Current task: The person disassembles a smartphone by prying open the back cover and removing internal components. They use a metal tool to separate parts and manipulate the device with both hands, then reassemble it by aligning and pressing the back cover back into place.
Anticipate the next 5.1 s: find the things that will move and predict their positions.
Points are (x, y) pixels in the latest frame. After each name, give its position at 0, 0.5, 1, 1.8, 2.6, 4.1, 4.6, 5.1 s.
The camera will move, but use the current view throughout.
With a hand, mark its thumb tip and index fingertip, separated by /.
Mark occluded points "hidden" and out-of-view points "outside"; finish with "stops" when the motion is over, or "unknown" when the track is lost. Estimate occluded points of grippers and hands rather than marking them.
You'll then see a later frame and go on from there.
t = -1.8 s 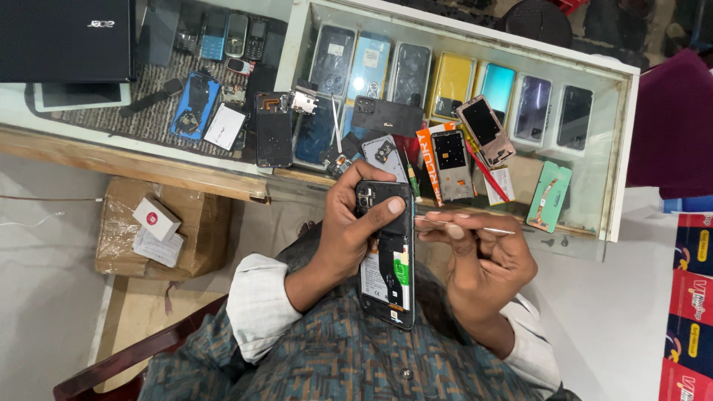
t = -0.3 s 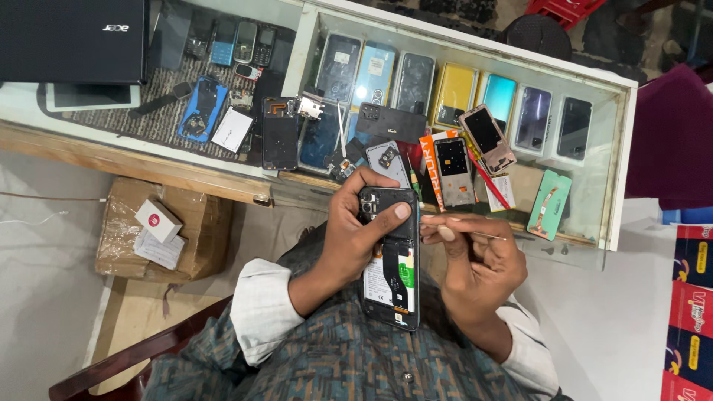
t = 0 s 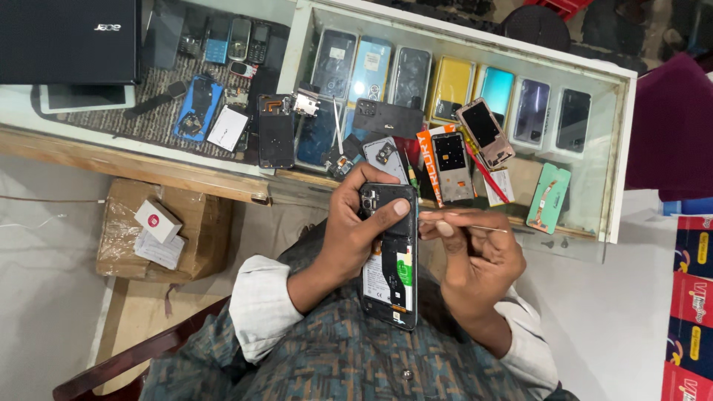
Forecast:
black smartphone with back cover removed: (389, 256) (356, 243) (325, 233) (343, 236) (376, 238) (423, 259) stops
thin metal pry tool: (466, 226) (457, 198) (419, 172) stops
left hand: (404, 205)/(394, 188) (360, 172)/(382, 189) (323, 173)/(354, 186) (355, 174)/(380, 197) (389, 198)/(376, 183) (438, 216)/(418, 212) (445, 220)/(424, 213) (437, 215)/(418, 213)
right hand: (445, 220)/(452, 216) (449, 203)/(450, 193) (423, 185)/(424, 169) (402, 390)/(379, 367) (415, 213)/(409, 202) (445, 221)/(448, 220) (445, 222)/(449, 222) (462, 214)/(470, 214)

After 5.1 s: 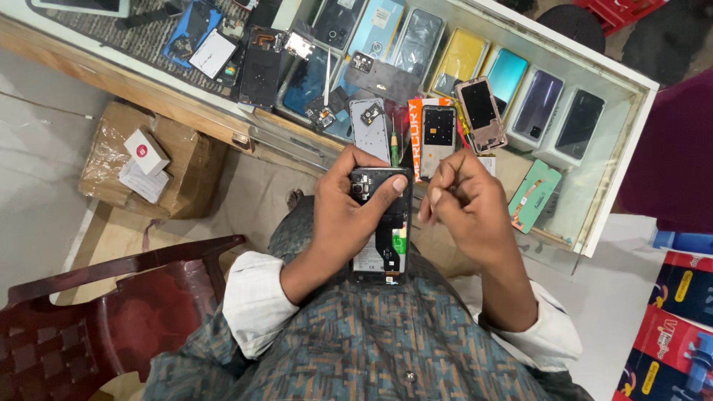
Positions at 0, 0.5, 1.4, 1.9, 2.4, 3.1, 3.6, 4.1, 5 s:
black smartphone with back cover removed: (380, 226) (366, 233) (351, 103) (360, 101) (367, 106) (377, 110) stops
left hand: (402, 179)/(384, 174) (390, 165)/(398, 167) (360, 105)/(360, 100) (374, 108)/(367, 102) (382, 114)/(373, 100) (390, 119)/(381, 103) (390, 115)/(378, 101) stops
right hand: (432, 188)/(440, 188) (406, 192)/(403, 172) (383, 144)/(377, 140) (391, 150)/(387, 149) (396, 157)/(394, 156) (399, 163)/(398, 162) (392, 159)/(395, 158) stops

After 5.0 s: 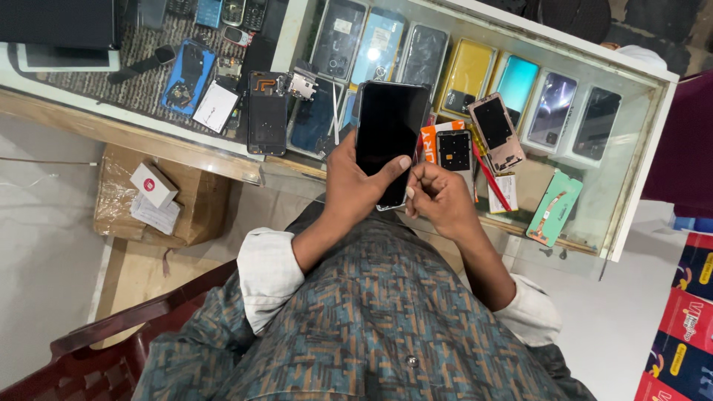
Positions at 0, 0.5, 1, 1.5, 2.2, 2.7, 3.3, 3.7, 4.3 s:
black smartphone with back cover removed: (390, 143) (376, 138) (376, 138) (381, 135) (373, 133) (366, 133) (384, 142) stops
left hand: (406, 158)/(389, 141) (398, 149)/(388, 135) (396, 149)/(388, 135) (399, 148)/(380, 129) (381, 141)/(385, 131) (351, 129)/(391, 138) (393, 147)/(397, 131) (396, 148)/(395, 135) (401, 151)/(395, 137)
right hand: (408, 188)/(411, 189) (409, 187)/(408, 186) (408, 186)/(406, 186) (404, 181)/(404, 181) (423, 199)/(424, 197) unknown

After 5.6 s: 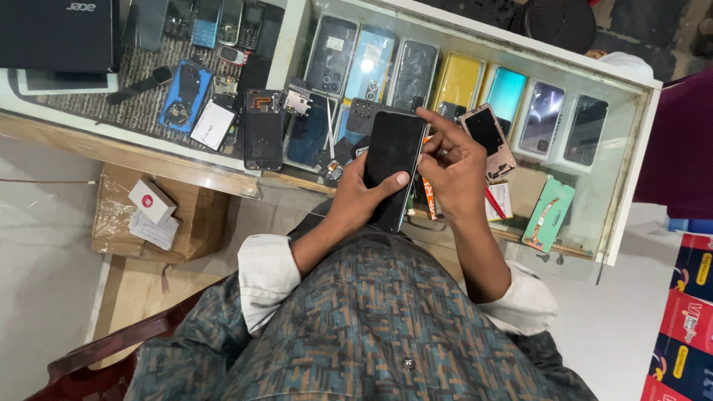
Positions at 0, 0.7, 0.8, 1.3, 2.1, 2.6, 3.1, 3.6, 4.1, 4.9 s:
black smartphone with back cover removed: (392, 169) (393, 177) (392, 180) (386, 180) (394, 200) (402, 210) (399, 222) (388, 208) (398, 148) (372, 151)
left hand: (405, 177)/(400, 159) (404, 189)/(400, 168) (401, 192)/(398, 169) (406, 204)/(376, 153) (399, 229)/(387, 181) (399, 240)/(391, 190) (382, 245)/(401, 193) (368, 234)/(386, 181) (387, 141)/(362, 85) (379, 140)/(377, 124)
right hand: (419, 158)/(423, 111) (429, 145)/(428, 126) (433, 147)/(430, 131) (422, 173)/(418, 164) (419, 195)/(407, 168) (426, 184)/(420, 179) (423, 197)/(425, 192) (401, 200)/(405, 183) (424, 165)/(436, 140) (398, 204)/(396, 175)

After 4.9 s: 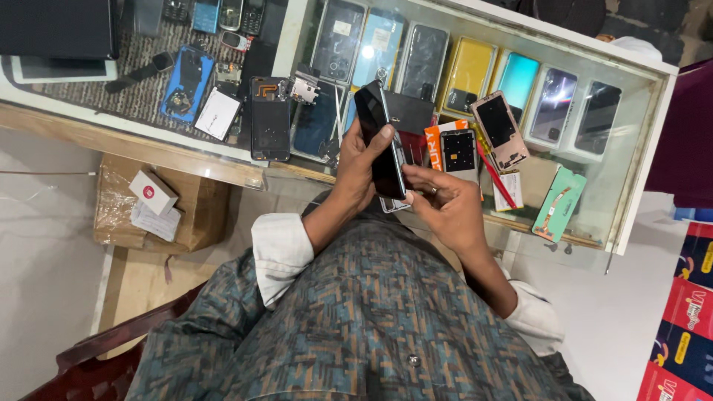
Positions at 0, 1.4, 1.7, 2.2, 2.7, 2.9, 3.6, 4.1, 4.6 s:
black smartphone with back cover removed: (381, 140) (399, 150) (401, 152) (398, 155) (406, 161) (408, 168) stops
left hand: (388, 129)/(386, 112) (416, 138)/(405, 124) (419, 143)/(407, 127) (419, 145)/(406, 125) (413, 151)/(411, 130) (417, 156)/(417, 134) (424, 167)/(418, 137) (432, 174)/(419, 134) (434, 177)/(418, 134)
right hand: (408, 194)/(406, 165) (420, 177)/(419, 163) (422, 176)/(421, 166) (421, 172)/(420, 168) (428, 170)/(434, 144) (435, 159)/(445, 126) (429, 147)/(432, 110) (434, 140)/(432, 109) (447, 129)/(442, 114)

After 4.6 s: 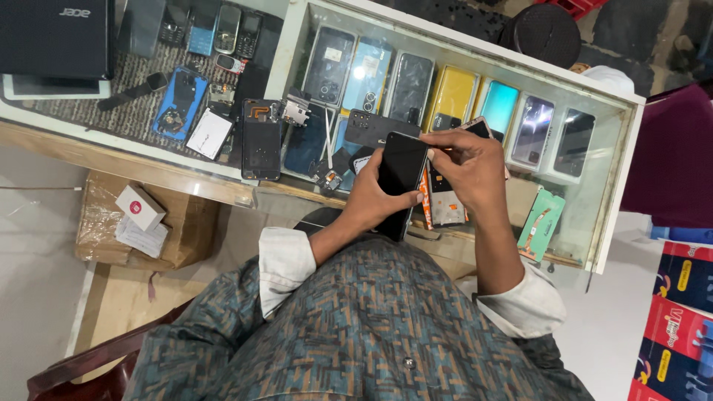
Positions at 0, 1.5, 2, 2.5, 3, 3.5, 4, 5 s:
black smartphone with back cover removed: (399, 184) (389, 202) (387, 192) (383, 186) (368, 173) (361, 177) (360, 184) (375, 209)
left hand: (421, 197)/(405, 155) (391, 232)/(401, 181) (393, 202)/(409, 164) (387, 172)/(407, 158) (361, 150)/(405, 157) (337, 157)/(392, 144) (333, 147)/(395, 149) (353, 170)/(409, 179)
right hand: (432, 152)/(427, 137) (429, 177)/(412, 163) (421, 140)/(412, 142) (405, 142)/(406, 139) (387, 144)/(391, 128) (404, 150)/(407, 130) (424, 165)/(429, 145) (379, 168)/(385, 155)

